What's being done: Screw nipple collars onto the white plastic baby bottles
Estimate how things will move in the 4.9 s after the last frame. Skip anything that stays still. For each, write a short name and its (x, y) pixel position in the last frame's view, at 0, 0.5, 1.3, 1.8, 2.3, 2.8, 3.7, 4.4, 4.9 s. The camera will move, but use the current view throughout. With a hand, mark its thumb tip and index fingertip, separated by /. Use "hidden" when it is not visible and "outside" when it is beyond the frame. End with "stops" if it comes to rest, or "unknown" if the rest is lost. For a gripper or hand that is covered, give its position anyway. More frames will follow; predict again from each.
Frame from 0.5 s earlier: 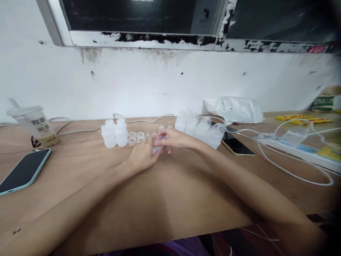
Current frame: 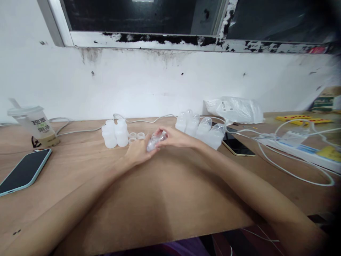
white plastic baby bottle: (146, 148) (138, 150) (138, 150) (139, 150) (139, 150) (139, 150) (140, 152) (138, 152) (128, 152)
clear dome bottle cap: (162, 135) (174, 138) (179, 143) stops
translucent screw collar: (152, 144) (146, 142) (145, 142) (146, 141) (147, 141) (147, 141) (149, 147) stops
left hand: (158, 148)/(152, 138) (155, 144)/(148, 136) (155, 144)/(148, 137) (155, 144)/(148, 138) (156, 144)/(148, 138) (155, 144)/(148, 139) (154, 156)/(148, 142) (152, 159)/(150, 142) (141, 150)/(139, 144)
right hand: (156, 143)/(156, 135) (173, 146)/(174, 133) (162, 140)/(158, 127) (170, 140)/(163, 128) (169, 140)/(164, 126) (171, 136)/(163, 126) (147, 147)/(146, 146) (154, 150)/(153, 148) (159, 143)/(153, 145)

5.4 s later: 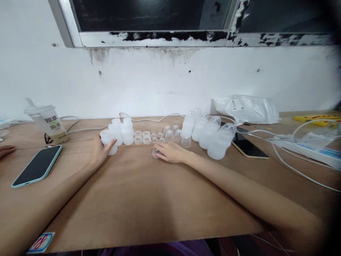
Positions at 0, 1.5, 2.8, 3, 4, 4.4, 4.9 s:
white plastic baby bottle: (220, 145) (220, 145) (205, 153) (162, 153) (142, 149) stops
clear dome bottle cap: (229, 131) (229, 131) (219, 137) (168, 146) (175, 143) stops
translucent screw collar: (156, 152) (148, 146) stops
left hand: (115, 140)/(106, 134) (150, 150)/(150, 142) (155, 144)/(152, 135) (169, 157)/(163, 147) (159, 146)/(150, 141) stops
right hand: (156, 155)/(155, 152) (159, 148)/(157, 140) (201, 138)/(210, 136) (163, 147)/(169, 153) (170, 149)/(175, 132) (173, 148)/(178, 134) (170, 145)/(176, 132)

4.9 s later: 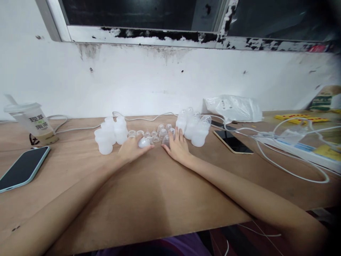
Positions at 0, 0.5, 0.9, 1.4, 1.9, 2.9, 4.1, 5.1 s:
white plastic baby bottle: (137, 148) (141, 152) (141, 153) (142, 153) (141, 153) (119, 145) (117, 141) (117, 141)
translucent screw collar: (144, 143) (150, 149) (150, 151) (151, 152) (150, 151) (149, 156) (149, 155) (132, 145)
clear silicone nipple: hidden hidden hidden hidden (155, 150) (154, 156) (154, 151) (159, 144)
left hand: (153, 145)/(145, 139) (155, 157)/(150, 144) (156, 160)/(149, 143) (156, 163)/(150, 144) (155, 162)/(149, 144) (123, 142)/(126, 135) (151, 161)/(151, 152) (133, 150)/(133, 150)
right hand: (164, 143)/(169, 130) (151, 146)/(154, 153) (149, 152)/(149, 149) (159, 142)/(156, 142) (156, 153)/(154, 152) (155, 160)/(150, 154) (156, 154)/(153, 152) (160, 149)/(157, 143)

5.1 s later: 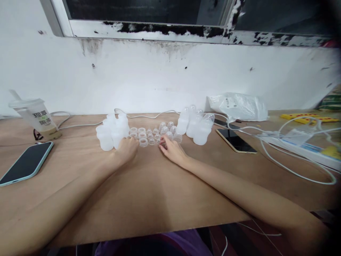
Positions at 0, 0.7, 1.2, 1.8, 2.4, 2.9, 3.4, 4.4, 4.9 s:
white plastic baby bottle: (202, 133) (202, 133) (202, 133) (159, 149) (138, 152) (139, 151) (142, 154) stops
clear dome bottle cap: (209, 119) (209, 119) (194, 129) (174, 142) (162, 150) (171, 146) (170, 143) stops
clear silicone nipple: hidden hidden hidden hidden hidden (153, 147) (159, 153) stops
left hand: (134, 147)/(134, 147) (134, 145)/(137, 141) (139, 146)/(143, 143) (165, 155)/(154, 141) (157, 158)/(155, 146) (156, 153)/(149, 144) (162, 161)/(157, 146) (157, 166)/(150, 150) (158, 164)/(151, 148)
right hand: (161, 146)/(159, 141) (171, 138)/(169, 130) (187, 124)/(192, 109) (167, 143)/(167, 139) (157, 155)/(158, 147) (169, 152)/(166, 139) (156, 153)/(155, 152) (157, 153)/(159, 154) (153, 155)/(154, 153)

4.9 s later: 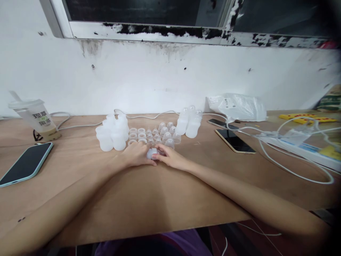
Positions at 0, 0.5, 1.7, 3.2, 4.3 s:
white plastic baby bottle: (143, 154) (141, 152) (142, 152) (103, 147) (103, 148)
translucent screw collar: (153, 154) (152, 152) (153, 150) (151, 160) (147, 152)
clear silicone nipple: (158, 152) (157, 152) (159, 149) (153, 158) (154, 146)
left hand: (157, 164)/(150, 149) (156, 164)/(150, 148) (157, 163)/(152, 145) (112, 148)/(110, 141) (149, 156)/(148, 147)
right hand: (153, 156)/(154, 153) (154, 158)/(150, 150) (155, 151)/(153, 147) (149, 159)/(149, 157) (153, 144)/(151, 144)

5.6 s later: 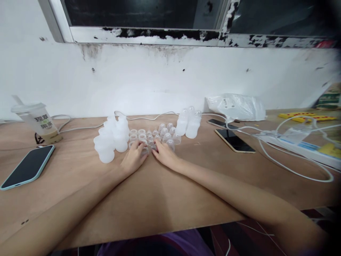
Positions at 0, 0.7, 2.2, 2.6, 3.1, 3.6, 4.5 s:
white plastic baby bottle: (193, 127) (192, 127) (135, 154) (135, 153) (142, 158) (141, 158) (139, 166)
clear dome bottle cap: (198, 115) (198, 116) (182, 132) (181, 145) stops
translucent screw collar: hidden hidden (143, 150) (143, 148) (151, 153) (151, 152) (152, 160)
left hand: (147, 153)/(148, 147) (148, 154)/(147, 145) (152, 154)/(142, 149) (152, 152)/(142, 149) (156, 160)/(148, 150) (158, 163)/(150, 151) (156, 174)/(151, 166)
right hand: (154, 150)/(152, 144) (194, 120)/(199, 112) (176, 138)/(179, 131) (179, 148)/(180, 139) (150, 153)/(150, 154) (154, 160)/(148, 153) (162, 159)/(153, 158)

